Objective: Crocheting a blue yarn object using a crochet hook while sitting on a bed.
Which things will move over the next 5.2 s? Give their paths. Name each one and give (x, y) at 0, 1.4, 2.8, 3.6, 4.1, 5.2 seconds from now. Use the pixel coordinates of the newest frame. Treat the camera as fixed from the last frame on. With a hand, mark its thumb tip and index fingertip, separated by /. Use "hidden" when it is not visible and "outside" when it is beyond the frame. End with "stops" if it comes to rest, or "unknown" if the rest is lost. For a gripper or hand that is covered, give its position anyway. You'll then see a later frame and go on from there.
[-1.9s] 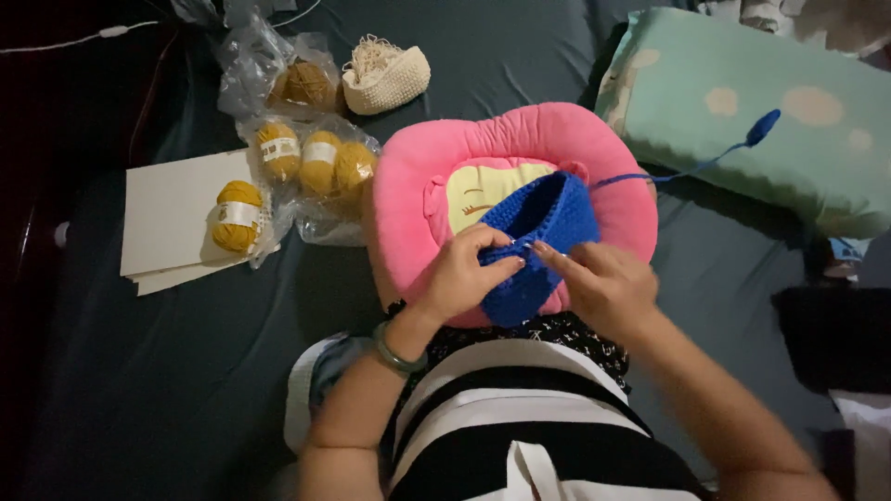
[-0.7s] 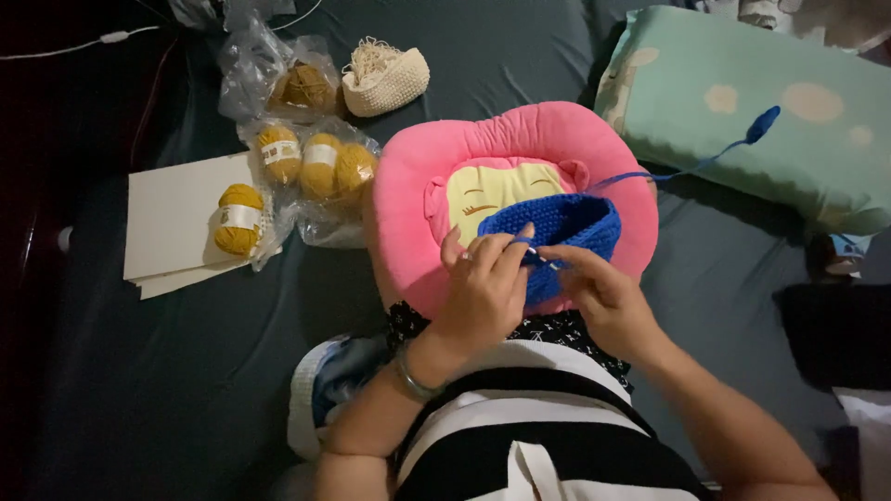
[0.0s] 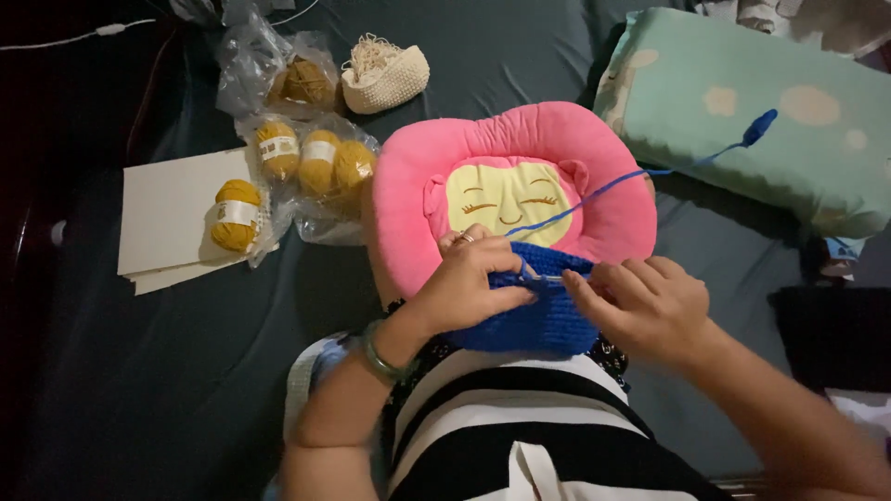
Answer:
blue crocheted piece: (529, 301) (556, 292) (523, 262) (531, 270) (522, 269) (521, 267)
crochet hook: (554, 278) (583, 284) (548, 261) (546, 286) (541, 266) (549, 256)
left hand: (533, 299)/(527, 280) (535, 311)/(517, 293) (528, 248)/(514, 263) (526, 280)/(501, 287) (525, 273)/(508, 271) (511, 278)/(506, 259)
right hand: (604, 278)/(572, 279) (626, 282)/(611, 280) (567, 278)/(549, 260) (565, 295)/(556, 300) (552, 286)/(539, 273) (572, 264)/(542, 238)

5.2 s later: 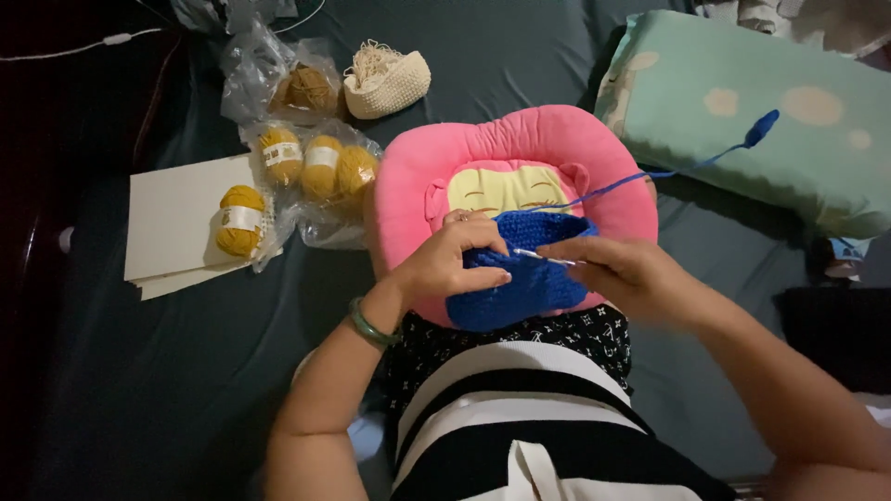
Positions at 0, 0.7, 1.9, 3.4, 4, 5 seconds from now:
blue crocheted piece: (521, 270) (521, 194) (536, 261) (559, 306) (531, 307) (512, 241)
crochet hook: (548, 259) (543, 241) (548, 265) (574, 281) (555, 274) (534, 257)
left hand: (511, 281)/(505, 262) (531, 253)/(515, 249) (522, 283)/(523, 265) (552, 305)/(532, 289) (544, 295)/(531, 279) (524, 274)/(510, 254)
right hand: (571, 266)/(541, 241) (576, 259)/(543, 249) (572, 283)/(553, 258) (603, 278)/(610, 293) (582, 283)/(540, 263) (597, 264)/(535, 252)

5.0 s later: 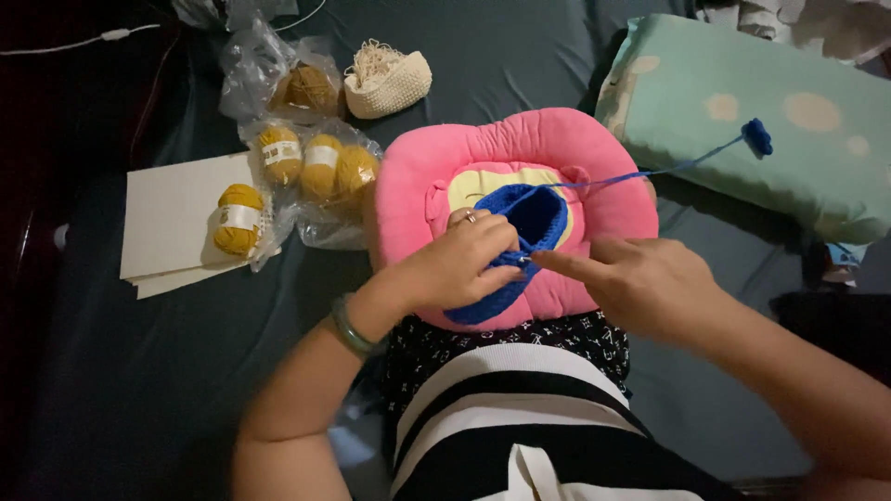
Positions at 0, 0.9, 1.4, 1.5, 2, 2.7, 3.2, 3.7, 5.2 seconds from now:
blue crocheted piece: (515, 244) (525, 266) (528, 253) (527, 259) (542, 259) (568, 260) (550, 277) (564, 310) (508, 292)
crochet hook: (537, 260) (553, 285) (553, 286) (554, 290) (581, 304) (571, 293) (562, 286) (589, 285) (539, 269)
left hand: (527, 277)/(513, 256) (561, 303)/(535, 290) (564, 310)/(546, 292) (568, 316)/(545, 301) (543, 307)/(538, 298) (566, 298)/(556, 263) (573, 319)/(565, 269) (577, 304)/(558, 290) (517, 304)/(506, 289)
right hand: (600, 267)/(538, 255) (573, 306)/(557, 298) (581, 313)/(568, 302) (575, 314)/(565, 308) (616, 306)/(576, 296) (596, 314)/(566, 284) (585, 299)/(577, 279) (608, 291)/(600, 285) (563, 264)/(520, 254)

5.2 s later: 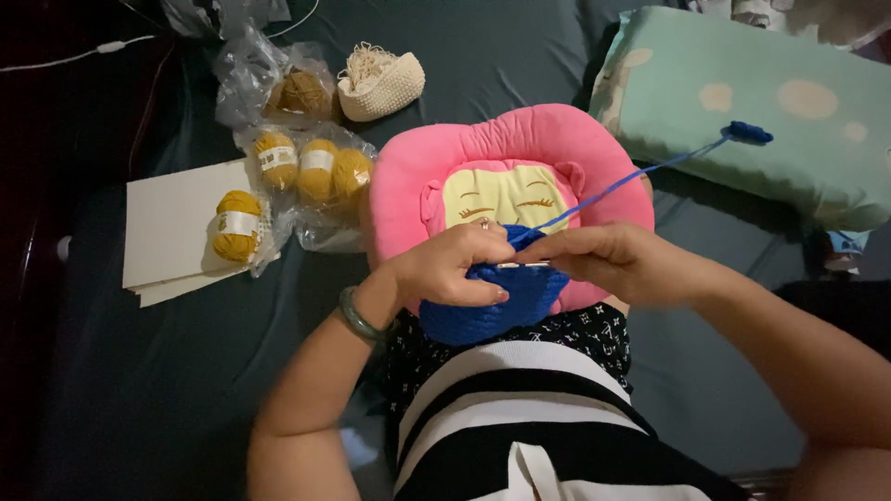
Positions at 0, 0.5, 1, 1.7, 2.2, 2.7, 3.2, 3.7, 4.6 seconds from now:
blue crocheted piece: (501, 289) (515, 219) (508, 214) (532, 212) (523, 244) (533, 251) (541, 225) (528, 263) (565, 249)
crochet hook: (529, 264) (538, 240) (543, 227) (568, 257) (551, 232) (566, 247) (543, 239) (541, 256) (604, 282)
left hand: (510, 300)/(499, 286) (518, 256)/(509, 239) (545, 250)/(524, 243) (539, 273)/(539, 258) (511, 279)/(524, 238) (527, 271)/(540, 235) (541, 250)/(531, 214) (543, 271)/(538, 233) (550, 292)/(564, 285)
right hand: (553, 259)/(510, 250) (602, 246)/(545, 240) (557, 251)/(542, 234) (614, 262)/(565, 255) (577, 243)/(543, 219) (599, 256)/(565, 235) (560, 264)/(554, 239) (561, 265)/(559, 248) (648, 291)/(632, 285)

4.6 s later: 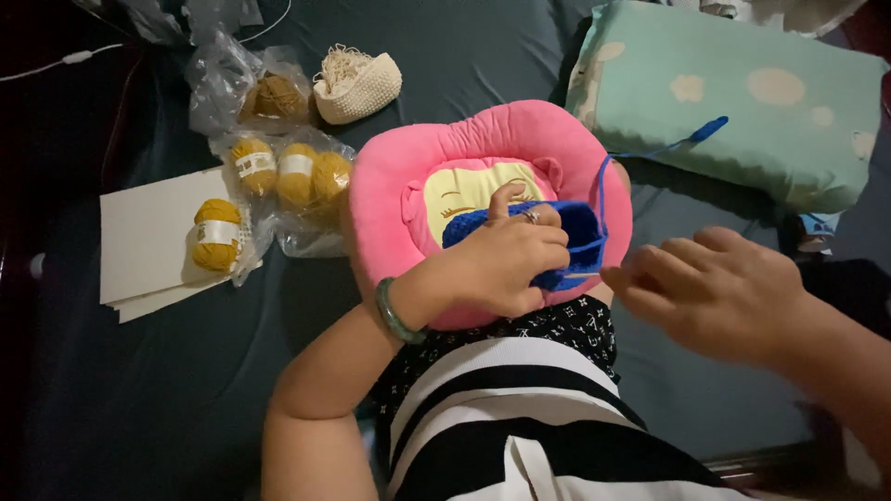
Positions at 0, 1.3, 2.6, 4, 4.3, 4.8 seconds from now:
blue crocheted piece: (546, 244) (528, 257) (539, 252) (515, 224) (492, 195) (493, 232)
crochet hook: (585, 274) (594, 274) (592, 275) (553, 257) (541, 227) (557, 254)
left hand: (533, 286)/(547, 279) (546, 309)/(548, 271) (530, 289)/(529, 284) (524, 278)/(519, 266) (540, 253)/(533, 248) (532, 268)/(520, 253)
right hand: (628, 281)/(612, 276) (627, 280)/(620, 274) (641, 279)/(617, 264) (615, 276)/(562, 260) (571, 249)/(556, 243) (582, 260)/(559, 255)

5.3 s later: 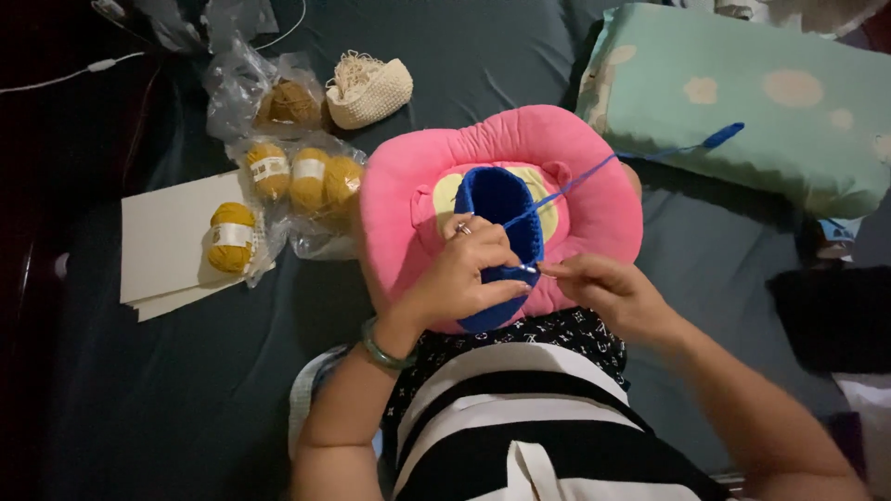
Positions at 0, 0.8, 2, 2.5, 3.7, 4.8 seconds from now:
blue crocheted piece: (498, 242) (505, 254) (506, 253) (500, 254) (508, 252) (512, 258)
crochet hook: (540, 270) (538, 277) (575, 284) (542, 273) (547, 269) (560, 279)
left hand: (529, 290)/(516, 275) (521, 295)/(516, 280) (541, 293)/(532, 284) (531, 290)/(518, 281) (555, 292)/(531, 248) (541, 299)/(516, 284)
right hand: (570, 281)/(545, 270) (573, 286)/(554, 280) (601, 285)/(572, 284) (574, 288)/(546, 272) (570, 298)/(554, 267) (581, 287)/(570, 289)

